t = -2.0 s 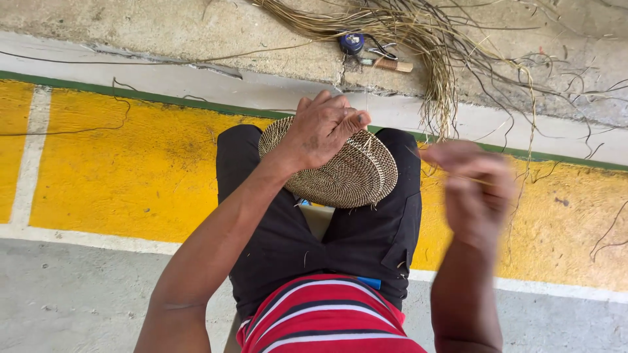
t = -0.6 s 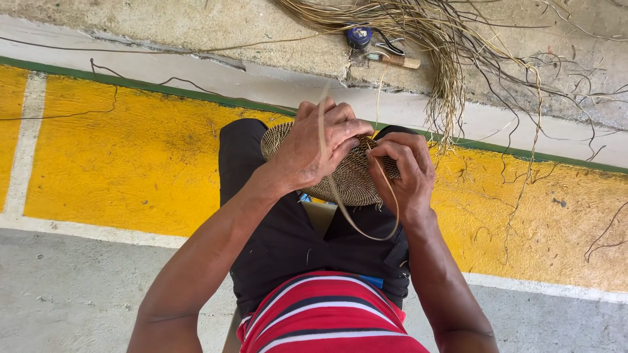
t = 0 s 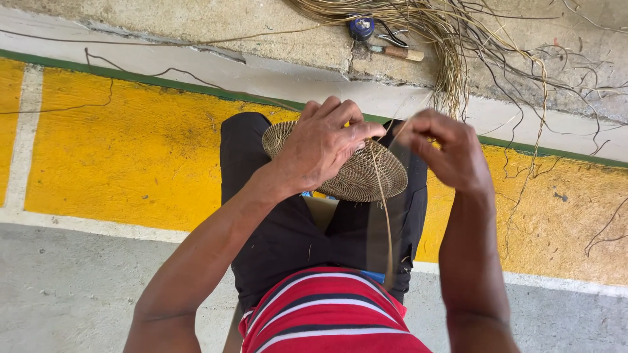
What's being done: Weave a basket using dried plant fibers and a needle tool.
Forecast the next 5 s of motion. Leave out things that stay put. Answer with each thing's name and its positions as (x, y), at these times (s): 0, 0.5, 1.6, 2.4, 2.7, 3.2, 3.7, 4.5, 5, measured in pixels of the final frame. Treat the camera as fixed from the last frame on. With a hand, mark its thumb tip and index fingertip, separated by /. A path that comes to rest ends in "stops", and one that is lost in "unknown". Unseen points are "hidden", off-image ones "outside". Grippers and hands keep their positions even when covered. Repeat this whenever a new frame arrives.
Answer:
round woven basket: (336, 162) (334, 174) (345, 166) (342, 169) (344, 168) (354, 169) (348, 171) (335, 169) (330, 167)
pale fiber strand: (387, 221) (317, 253) (416, 156) (379, 228) (372, 222) (407, 130) (437, 52) (415, 166) (437, 144)
left hand: (360, 147)/(380, 131) (352, 178)/(379, 157) (360, 156)/(377, 145) (354, 165)/(383, 145) (359, 172)/(384, 160) (362, 168)/(383, 158) (364, 153)/(366, 141) (363, 134)/(357, 133) (354, 151)/(351, 138)
right hand: (402, 139)/(402, 136) (373, 130)/(371, 133) (402, 122)/(408, 117) (381, 183)/(378, 172) (386, 141)/(382, 134) unknown

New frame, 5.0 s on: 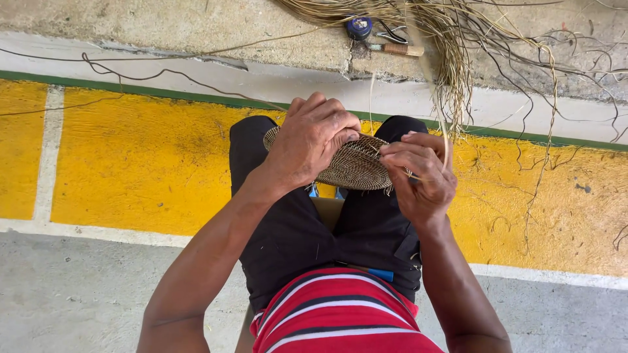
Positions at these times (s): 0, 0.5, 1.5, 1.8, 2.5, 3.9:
round woven basket: (336, 159) (335, 160) (333, 161) (333, 160) (330, 186) (332, 174)
pale fiber strand: (442, 127) (448, 107) (427, 125) (411, 135) (357, 240) (399, 249)
left hand: (358, 142)/(355, 129) (360, 140)/(353, 127) (361, 141)/(353, 129) (362, 149)/(354, 130) (345, 216)/(342, 205) (347, 175)/(354, 164)
right hand: (381, 157)/(388, 157) (374, 148)/(381, 145) (371, 144)/(377, 141) (369, 150)/(377, 143) (365, 182)/(359, 173) (374, 177)/(378, 160)

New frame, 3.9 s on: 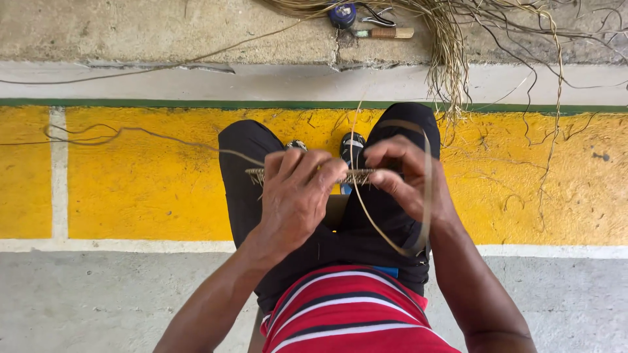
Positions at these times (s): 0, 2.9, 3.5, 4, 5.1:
round woven basket: (322, 176) (333, 171) (329, 165) stops
pale fiber strand: (397, 247) (413, 105) (420, 188) (374, 172) (417, 143)
left hand: (338, 176)/(344, 165) (349, 153)/(353, 129) (340, 134)/(344, 131) (341, 149)/(338, 137) (345, 150)/(337, 141)
right hand: (368, 175)/(370, 157) outside (480, 211)/(457, 217) (371, 165)/(380, 162) (353, 156)/(360, 149)

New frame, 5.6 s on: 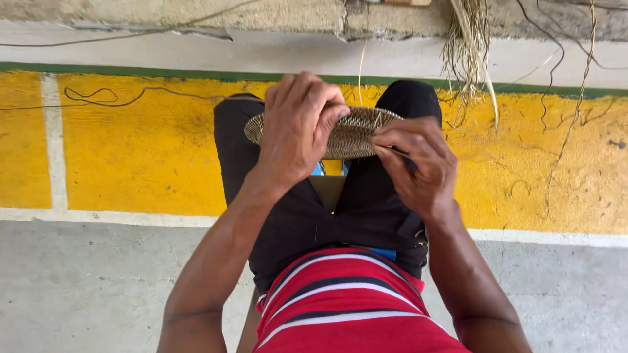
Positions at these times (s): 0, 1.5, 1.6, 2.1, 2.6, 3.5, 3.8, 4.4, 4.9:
round woven basket: (327, 132) (340, 130) (339, 130) (339, 133) (338, 132) (322, 133) (325, 135) (348, 122) (351, 123)
pale fiber strand: (489, 93) (304, 8) (306, 11) (303, 6) (302, 3) (326, 19) (329, 25) outside (342, 8)
blue-handled awl: (380, 254) (389, 168) (381, 160) (388, 166) (383, 162) (369, 153) (372, 159) (389, 157) (382, 159)
left hand: (348, 110)/(338, 102) (362, 126)/(359, 111) (361, 127)/(357, 112) (360, 128)/(350, 110) (359, 129)/(352, 108) (307, 136)/(275, 109) (351, 133)/(335, 116) (359, 105)/(346, 93) (359, 112)/(342, 101)
right hand: (372, 150)/(384, 131) (374, 162)/(373, 134) (374, 162)/(373, 133) (379, 167)/(374, 132) (377, 167)/(373, 129) (366, 154)/(364, 123) (369, 164)/(365, 131) (390, 159)/(381, 130) (384, 152)/(377, 120)

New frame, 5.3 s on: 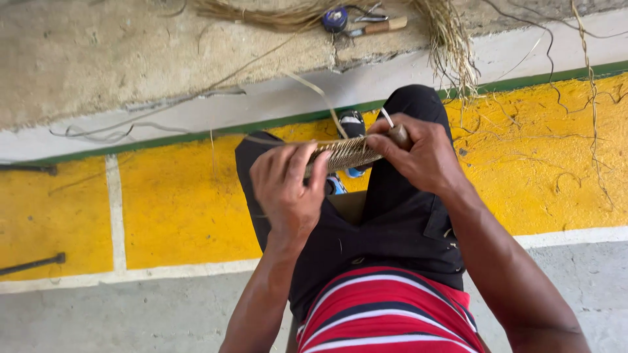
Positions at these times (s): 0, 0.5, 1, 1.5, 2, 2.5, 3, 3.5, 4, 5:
pale fiber strand: (304, 82) (300, 106) (317, 119) (305, 89) (282, 88) (267, 95) (265, 105) (265, 108) (252, 114) (242, 138)
blue-handled awl: (400, 137) (391, 136) (392, 142) (400, 132) (365, 195) (370, 182) (366, 183) (371, 181) (364, 189) (362, 188)
left hand: (328, 154)/(313, 146) (338, 146)/(336, 135) (334, 152)/(336, 143) (335, 140)/(333, 127) (332, 149)/(322, 135) (337, 158)/(327, 145) (339, 160)/(330, 147) (341, 164)/(331, 151) (343, 169)/(327, 161) (345, 173)/(330, 163)
right hand: (372, 141)/(376, 131) (362, 137)/(367, 132) (363, 143)/(368, 137) (379, 135)/(392, 104) (357, 181)/(350, 166) (355, 186)/(353, 159) (362, 192)/(353, 161) (364, 186)/(358, 157) (355, 194)/(349, 164) (351, 193)/(347, 165)

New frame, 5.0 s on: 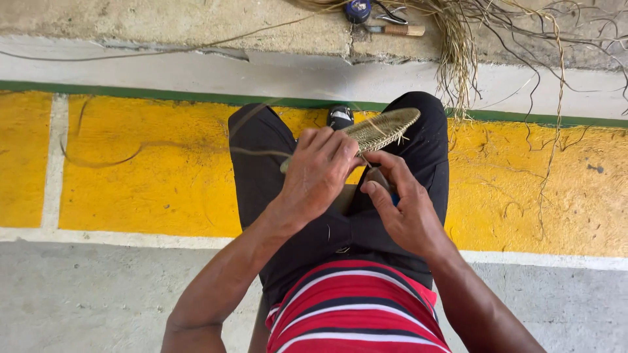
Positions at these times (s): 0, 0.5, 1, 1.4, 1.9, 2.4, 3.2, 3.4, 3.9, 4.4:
round woven basket: (351, 139) (348, 146) (350, 138) (356, 150) (352, 150) stops
pale fiber strand: (265, 103) (278, 82) (288, 69) (289, 74) (275, 72) (276, 75) (274, 79) (271, 80) stops
blue-handled awl: (381, 182) (394, 174) (387, 177) (395, 190) (387, 181) (391, 190) (381, 181) (384, 187) (382, 183) (375, 182)
left hand: (363, 164)/(354, 151) (318, 174)/(294, 153) (367, 154)/(363, 141) (366, 162)/(363, 149) (366, 161)/(364, 150) (367, 160)/(359, 149) (362, 162)/(360, 149) (361, 160)/(354, 150) (361, 160)/(357, 148) (359, 162)/(351, 149)
right hand: (369, 185)/(369, 157) (397, 175)/(387, 149) (391, 183)/(381, 152) (384, 195)/(382, 163) (385, 189)/(377, 162) (379, 194)/(379, 165) (379, 190)/(374, 162) (376, 193)/(373, 160) (377, 191)/(373, 159) (372, 188)/(365, 163)

